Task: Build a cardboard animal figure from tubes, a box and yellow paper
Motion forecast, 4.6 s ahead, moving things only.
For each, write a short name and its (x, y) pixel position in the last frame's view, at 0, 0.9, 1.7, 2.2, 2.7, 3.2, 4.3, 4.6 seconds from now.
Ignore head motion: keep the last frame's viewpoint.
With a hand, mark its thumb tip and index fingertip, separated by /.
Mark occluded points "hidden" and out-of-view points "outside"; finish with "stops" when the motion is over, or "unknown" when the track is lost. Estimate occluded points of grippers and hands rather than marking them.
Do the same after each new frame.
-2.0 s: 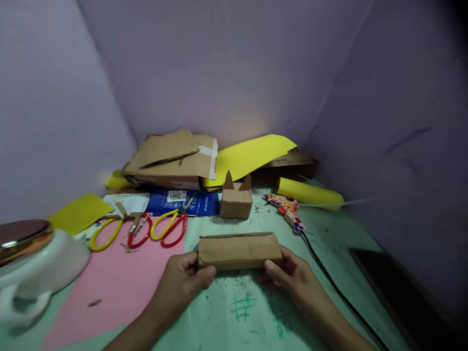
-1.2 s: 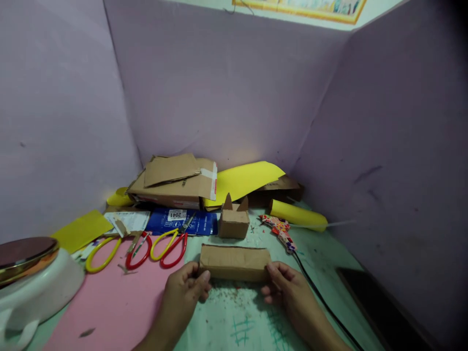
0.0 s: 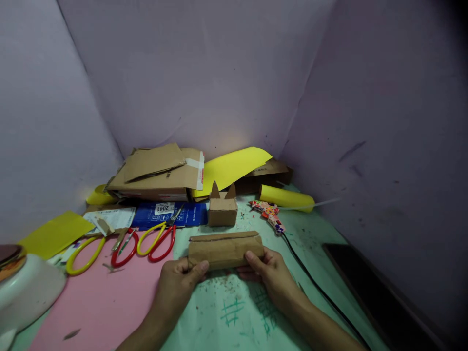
brown cardboard tube: (226, 251) (227, 275) (186, 284) (196, 286) (198, 289) stops
left hand: (210, 261)/(204, 279) (183, 262)/(184, 282) (197, 250)/(185, 269) (198, 254)/(193, 277) (201, 255)/(192, 279) stops
right hand: (242, 251)/(242, 253) (271, 228)/(267, 227) (205, 254)/(204, 255) (205, 262)/(208, 264) (201, 268)/(210, 266) (201, 272)/(211, 267) (208, 272)/(210, 267) (207, 271)/(211, 267)

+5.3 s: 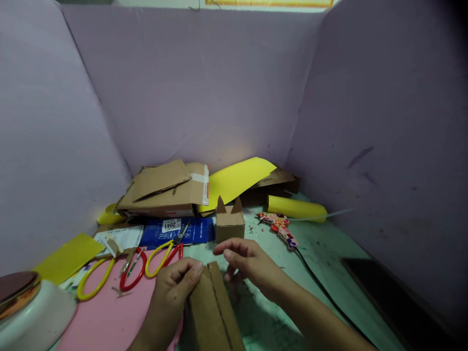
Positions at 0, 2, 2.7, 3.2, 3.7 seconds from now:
brown cardboard tube: (215, 310) (232, 267) (227, 267) (235, 273) (237, 305)
left hand: (204, 263)/(202, 284) (208, 269)/(208, 273) (208, 267)/(198, 286) (220, 292)/(208, 243) (219, 330)/(240, 301)
right hand: (219, 254)/(216, 254) (261, 260)/(260, 274) (255, 264)/(254, 269) (255, 284)/(260, 288) (262, 327)/(266, 344)

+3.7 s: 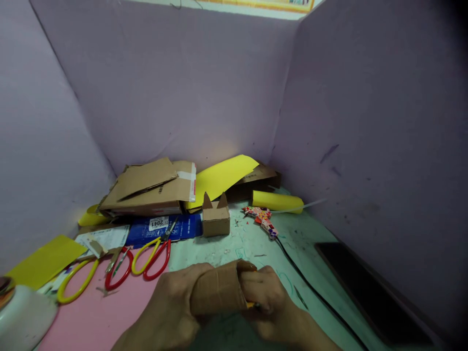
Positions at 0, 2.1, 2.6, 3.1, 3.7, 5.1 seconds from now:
brown cardboard tube: (219, 290) hidden (201, 266) (201, 263) (200, 259) (213, 275)
yellow paper tube: (277, 203) (230, 151) (162, 226) (189, 190) (280, 194) (282, 203)
right hand: (241, 305)/(244, 318) (250, 172)/(228, 140) (174, 254)/(152, 211) (194, 218)/(182, 182) (278, 191)/(275, 187) (211, 301)/(207, 254)

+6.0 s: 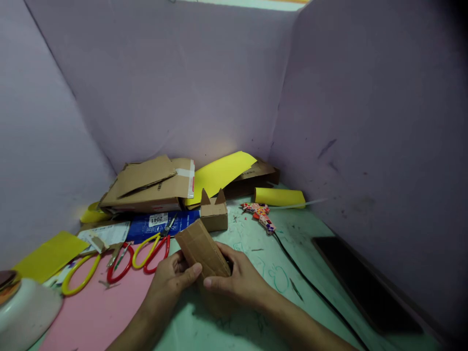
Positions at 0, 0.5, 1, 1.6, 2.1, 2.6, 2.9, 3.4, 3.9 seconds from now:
brown cardboard tube: (205, 261) (195, 262) (191, 251) (202, 238) (207, 253) (207, 255) (210, 257) (207, 252) (206, 255)
left hand: (203, 262)/(202, 250) (201, 259)/(190, 239) (183, 245)/(178, 231) (181, 245)/(180, 251) (196, 266)/(196, 257) (201, 270)/(199, 264) (203, 270)/(202, 267) (201, 265)/(203, 253) (204, 267)/(203, 255)
right hand: (203, 286)/(201, 248) (195, 309)/(200, 248) (213, 266)/(218, 240) (226, 242)/(235, 223) (220, 259)/(226, 260) (219, 264)/(225, 260) (222, 264)/(228, 259) (217, 261)/(221, 253) (214, 264)/(222, 257)

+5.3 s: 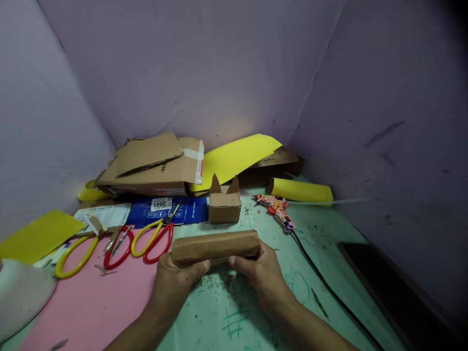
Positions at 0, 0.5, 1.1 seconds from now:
left hand: (212, 262)/(208, 249) (211, 260)/(208, 246) (209, 275)/(210, 271)
right hand: (230, 258)/(234, 247) (229, 258)/(236, 248) (249, 237)/(240, 235)

